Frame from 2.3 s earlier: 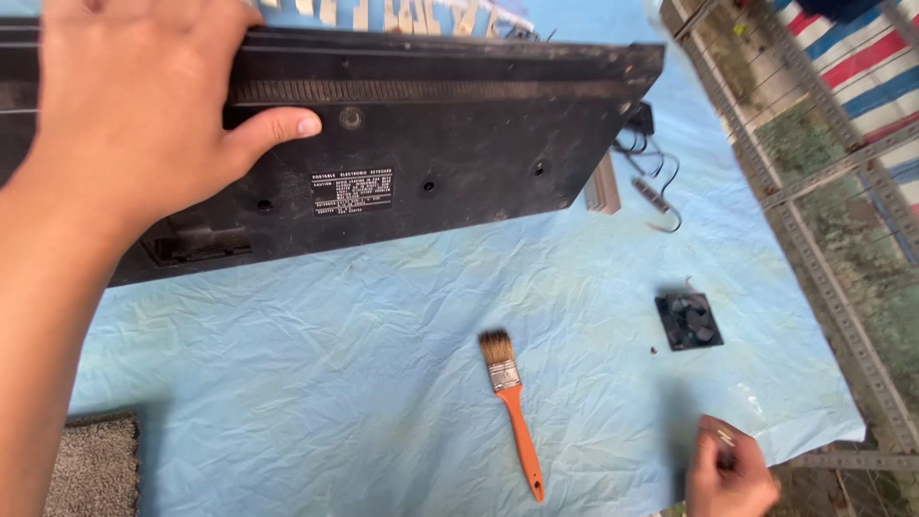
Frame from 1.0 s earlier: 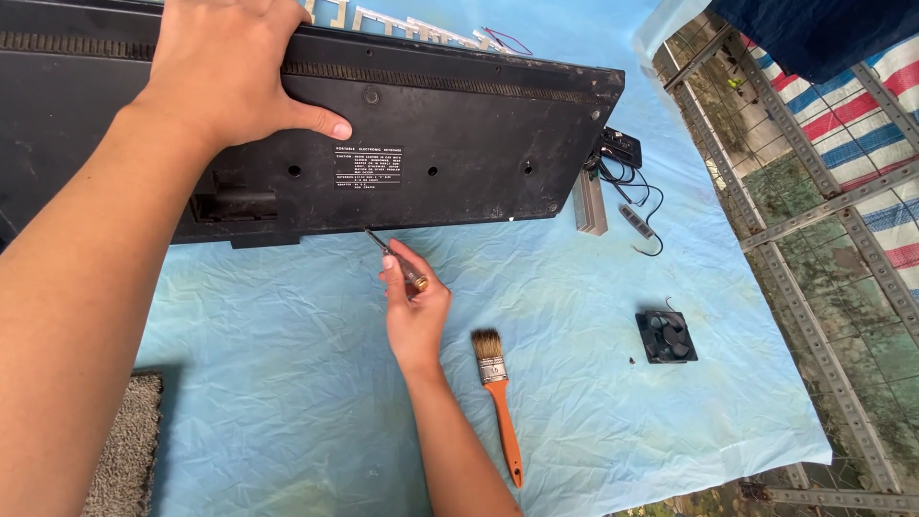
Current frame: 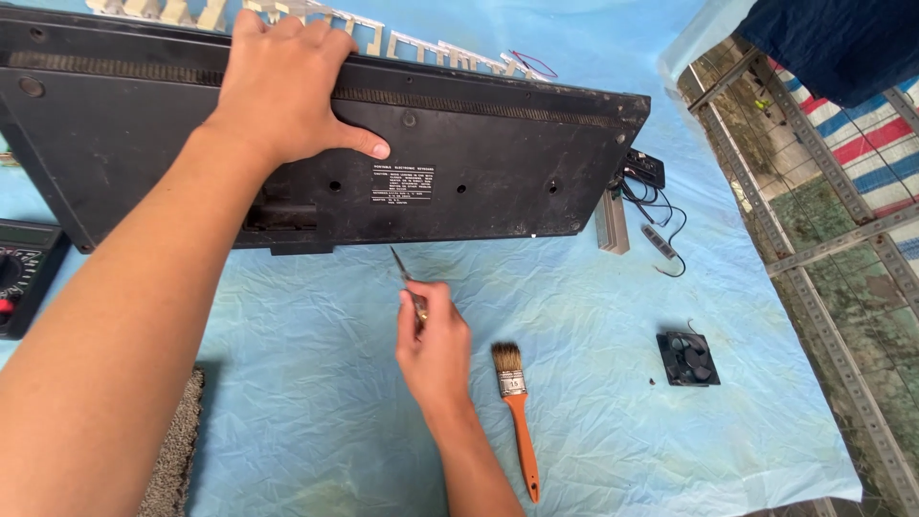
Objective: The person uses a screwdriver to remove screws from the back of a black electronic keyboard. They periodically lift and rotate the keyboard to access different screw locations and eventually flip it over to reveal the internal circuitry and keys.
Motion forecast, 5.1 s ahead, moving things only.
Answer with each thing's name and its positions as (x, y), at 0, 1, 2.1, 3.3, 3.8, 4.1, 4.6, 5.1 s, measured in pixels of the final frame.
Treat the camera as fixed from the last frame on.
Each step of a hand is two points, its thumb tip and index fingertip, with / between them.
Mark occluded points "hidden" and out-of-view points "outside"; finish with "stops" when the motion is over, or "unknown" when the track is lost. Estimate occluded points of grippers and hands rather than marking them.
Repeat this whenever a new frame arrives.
clear-handled screwdriver: (409, 286) (434, 284) (476, 246) (482, 270) (295, 261) (381, 219) (453, 215) (262, 267)
left hand: (386, 153)/(337, 58) (388, 154)/(341, 55) (396, 158)/(348, 60) (395, 156)/(343, 55) (396, 157)/(354, 61) (393, 162)/(353, 67) (392, 165)/(352, 70) (394, 161)/(351, 74)
right hand: (404, 301)/(408, 293) (435, 290)/(442, 281) (459, 252)/(455, 257) (476, 267)/(468, 255) (280, 274)/(267, 214) (387, 232)/(362, 192) (450, 196)/(402, 215) (300, 263)/(256, 136)

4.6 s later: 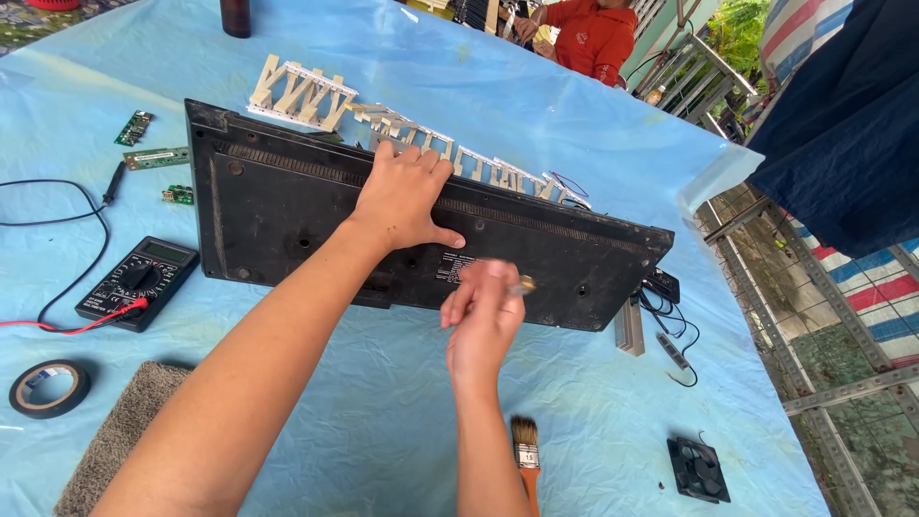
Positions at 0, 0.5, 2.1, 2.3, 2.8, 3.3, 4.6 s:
black electronic keyboard: (409, 231) (413, 232) (417, 240) (416, 237) (418, 222) (421, 221) (440, 294)
clear-handled screwdriver: (508, 289) (375, 300) hidden (491, 502) (429, 439) (429, 441) (440, 465)
left hand: (459, 245)/(443, 175) (460, 243)/(442, 178) (466, 252)/(436, 180) (465, 248)/(435, 177) (451, 229)/(425, 163) (453, 236)/(440, 162) (442, 254)/(377, 238)
right hand: (508, 274)/(469, 282) (398, 303)/(398, 214) (514, 506)/(490, 474) (520, 463)/(486, 475) (421, 456)/(411, 438) (416, 453)/(407, 446) (430, 488)/(421, 463)

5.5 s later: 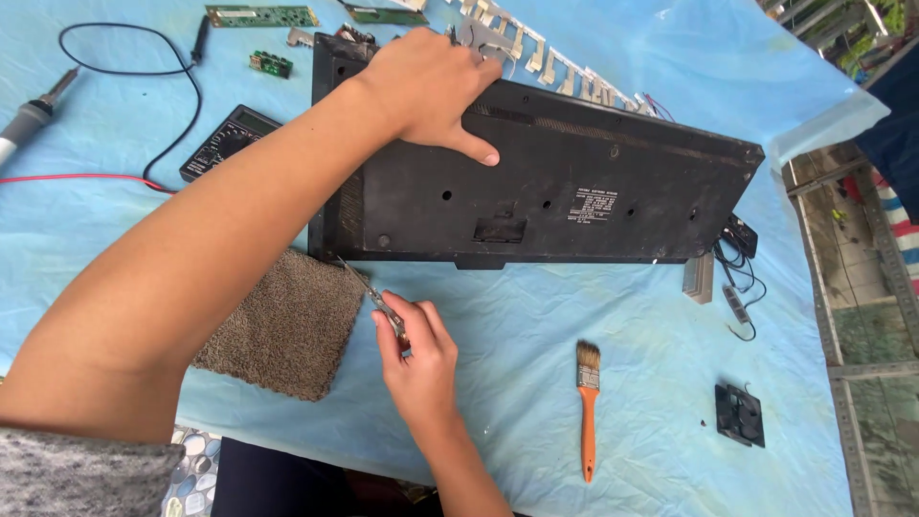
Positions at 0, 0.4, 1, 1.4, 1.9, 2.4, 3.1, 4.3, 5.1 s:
clear-handled screwdriver: (373, 296) (360, 289) (329, 285) (341, 279) (351, 287) (350, 300) (355, 279) (357, 286) (337, 278)
left hand: (497, 165)/(468, 81) (502, 167)/(468, 82) (509, 172)/(479, 82) (511, 168)/(490, 73) (513, 169)/(488, 78) stops
right hand: (379, 319)/(384, 299) (367, 310)/(371, 290) (319, 307)/(330, 299) (343, 301)/(364, 305) (412, 335)/(370, 325) (358, 305)/(374, 310) (353, 300)/(362, 288) (360, 305)/(368, 299) (334, 301)/(358, 316)

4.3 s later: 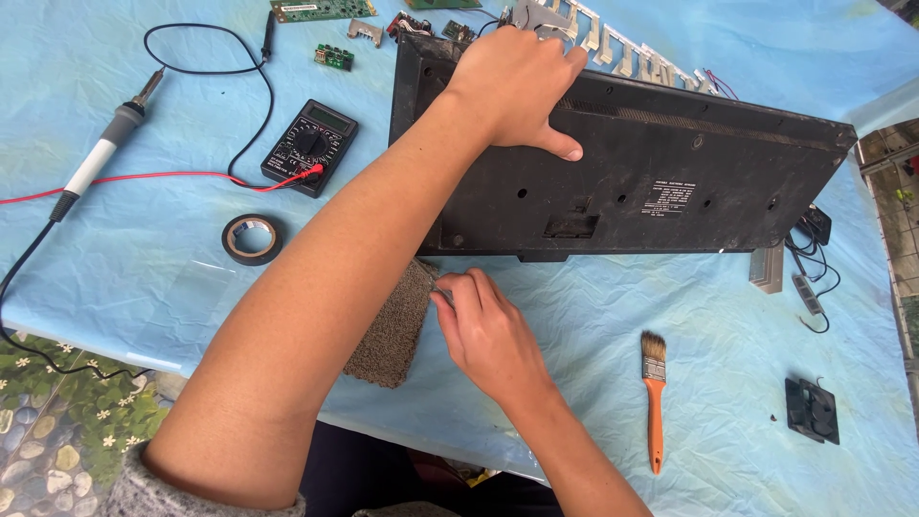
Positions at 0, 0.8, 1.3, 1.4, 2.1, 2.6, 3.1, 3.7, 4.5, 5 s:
clear-handled screwdriver: (435, 281) (416, 274) (425, 278) (425, 285) (431, 278) (425, 285) (433, 290) (424, 287) (423, 298) (417, 291)
right hand: (438, 300)/(446, 294) (412, 295)/(436, 310) (422, 302)/(432, 269) (425, 304)/(435, 278) (436, 305)/(444, 281) (429, 305)/(432, 282) (435, 309)/(445, 268) (413, 315)/(432, 288) (420, 314)/(430, 296) (422, 298)/(428, 283)

